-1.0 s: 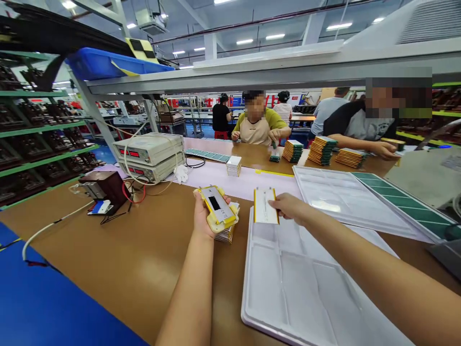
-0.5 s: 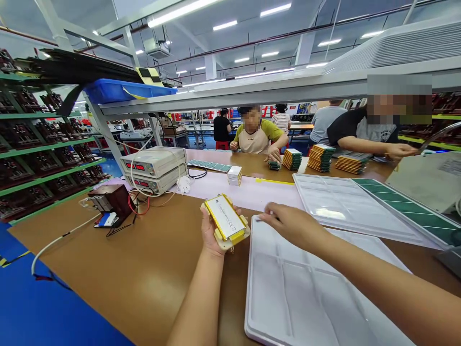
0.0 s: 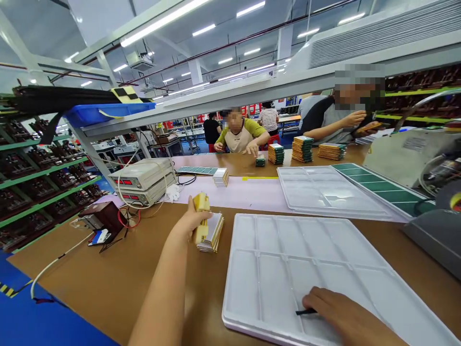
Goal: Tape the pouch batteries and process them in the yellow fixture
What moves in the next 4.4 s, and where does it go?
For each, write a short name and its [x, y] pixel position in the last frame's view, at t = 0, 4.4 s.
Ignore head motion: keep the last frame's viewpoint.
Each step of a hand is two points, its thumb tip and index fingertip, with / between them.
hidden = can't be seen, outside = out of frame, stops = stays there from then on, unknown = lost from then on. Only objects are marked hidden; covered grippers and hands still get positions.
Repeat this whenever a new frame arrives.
yellow plastic fixture: [201, 215] [218, 238]
thin black pick tool: [305, 311] [372, 257]
left hand: [213, 216]/[203, 201] [220, 234]/[228, 236]
right hand: outside/[304, 311] [376, 255]/[350, 241]

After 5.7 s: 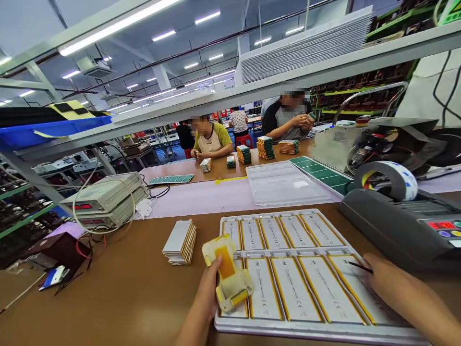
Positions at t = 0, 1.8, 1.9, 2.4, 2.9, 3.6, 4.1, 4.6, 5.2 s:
yellow plastic fixture: [227, 272] [234, 243] [235, 244] [235, 243] [236, 243] [237, 242] [236, 244] [237, 240] [235, 244]
thin black pick tool: [360, 266] hidden outside [353, 245] outside [388, 248] [325, 253] outside outside
strip of black double-sided tape: hidden outside outside [363, 271] stops
strip of black double-sided tape: hidden hidden hidden hidden outside [404, 254] [328, 276] stops
white plastic tray of batteries: [292, 259] [282, 254] stops
left hand: [222, 257]/[227, 253] [238, 241]/[238, 227] [237, 241]/[238, 227] [238, 241]/[238, 226] [238, 242]/[238, 225] [238, 240]/[240, 228] [238, 240]/[241, 229] [243, 241]/[241, 226] [238, 241]/[241, 232]
right hand: [368, 272]/[362, 272] outside outside [357, 276]/[344, 244] outside [412, 254]/[417, 260] [327, 258]/[322, 243] outside outside

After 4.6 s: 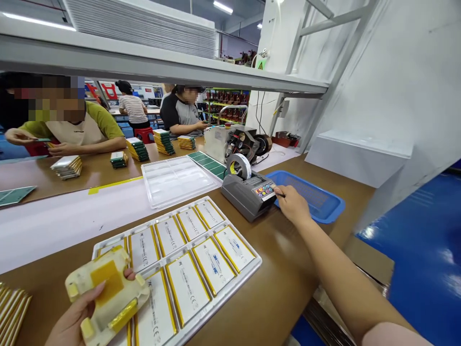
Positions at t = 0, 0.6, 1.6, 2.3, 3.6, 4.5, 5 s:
yellow plastic fixture: [108, 293] [104, 302] [111, 300] [106, 301] [78, 301] [7, 340] outside
thin black pick tool: [279, 194] [293, 210] [281, 194] hidden [281, 193] [163, 298] [105, 321]
strip of black double-sided tape: [274, 187] [273, 206] [189, 300] stops
strip of black double-sided tape: hidden hidden [275, 189] hidden [155, 331] stops
strip of black double-sided tape: hidden hidden hidden hidden [273, 191] outside outside
left hand: [118, 289]/[120, 263] [110, 294]/[119, 274] [113, 292]/[121, 271] [111, 293]/[121, 272] [80, 302]/[83, 270] outside/[12, 303] outside
right hand: [278, 190]/[273, 190] [269, 206]/[273, 211] [274, 191]/[272, 187] unknown

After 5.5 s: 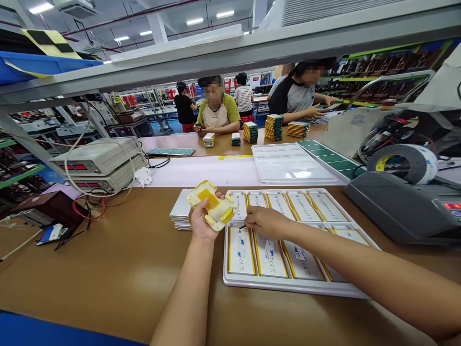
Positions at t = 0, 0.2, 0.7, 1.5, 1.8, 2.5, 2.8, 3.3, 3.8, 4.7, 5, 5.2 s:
yellow plastic fixture: [212, 204] [218, 209] [217, 209] [216, 205] [217, 208] [222, 207] stops
thin black pick tool: [243, 227] [250, 227] [247, 225] [251, 224] [252, 224] [277, 226] [276, 224] [294, 215] [302, 221] [334, 222] [337, 221] [340, 223]
white tape backing papers: hidden hidden hidden hidden [250, 248] [279, 247] [275, 244] [291, 238] [301, 240] [337, 245] [337, 241] [342, 246]
left hand: [209, 201]/[213, 190] [214, 201]/[219, 193] [213, 203]/[214, 198] [214, 201]/[214, 194] [214, 200]/[217, 193] [218, 201]/[222, 194] [218, 200]/[222, 194] stops
right hand: [248, 224]/[249, 232] [244, 231]/[244, 230] [242, 236]/[242, 231] [237, 235]/[242, 230] [249, 238]/[252, 232] [272, 240]/[276, 234] [270, 238]/[276, 233] [289, 234]/[293, 228] [296, 235]/[301, 229] [330, 238]/[336, 230] [330, 237]/[336, 231] [333, 240]/[338, 234]

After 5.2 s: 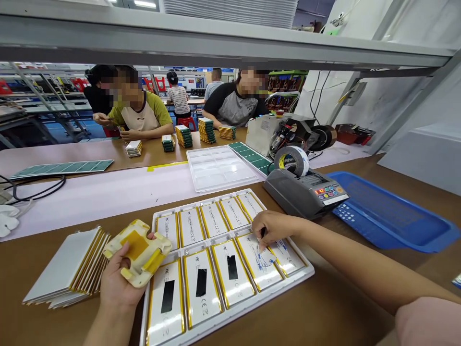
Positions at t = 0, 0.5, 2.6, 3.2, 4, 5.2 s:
yellow plastic fixture: [138, 252] [137, 250] [138, 249] [141, 249] [150, 273] [149, 272]
white pouch battery with yellow edges: [287, 255] [287, 255] [287, 255] [287, 255] [141, 267] [127, 277]
thin black pick tool: [263, 232] [283, 222] hidden hidden hidden hidden
strip of black double-sided tape: [284, 250] [284, 250] [284, 250] [284, 250] [160, 249] [150, 256]
white tape backing papers: [267, 257] [282, 245] [382, 187] [387, 222] hidden hidden
left hand: [134, 246]/[138, 230] [135, 245]/[134, 230] [139, 244]/[138, 228] [135, 243]/[143, 227] [130, 252]/[154, 236] [115, 252]/[150, 238]
right hand: [259, 252]/[263, 243] [277, 242]/[281, 234] [370, 184]/[377, 190] [293, 233]/[294, 236] [155, 248]/[163, 248] unknown

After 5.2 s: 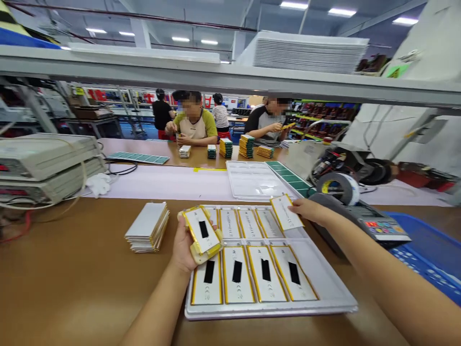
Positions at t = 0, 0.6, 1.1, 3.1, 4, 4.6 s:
yellow plastic fixture: [202, 239] [197, 243] [196, 236] [211, 229] [203, 230] [204, 238]
white pouch battery with yellow edges: hidden [197, 232] [199, 228] [141, 216] stops
white pouch battery with yellow edges: [293, 273] [293, 273] [293, 273] [220, 215] [204, 223] hidden
white pouch battery with yellow edges: [270, 223] [270, 223] [270, 223] [270, 223] [270, 223] [205, 226]
thin black pick tool: hidden [237, 218] [302, 256] hidden [278, 218] hidden
strip of black double-sided tape: [294, 273] [294, 273] [294, 273] [221, 215] [206, 222] hidden
left hand: [183, 216]/[205, 215] [174, 221]/[201, 215] [201, 224]/[204, 213] [200, 211]/[219, 208] [186, 209]/[207, 210] [186, 213]/[209, 210]

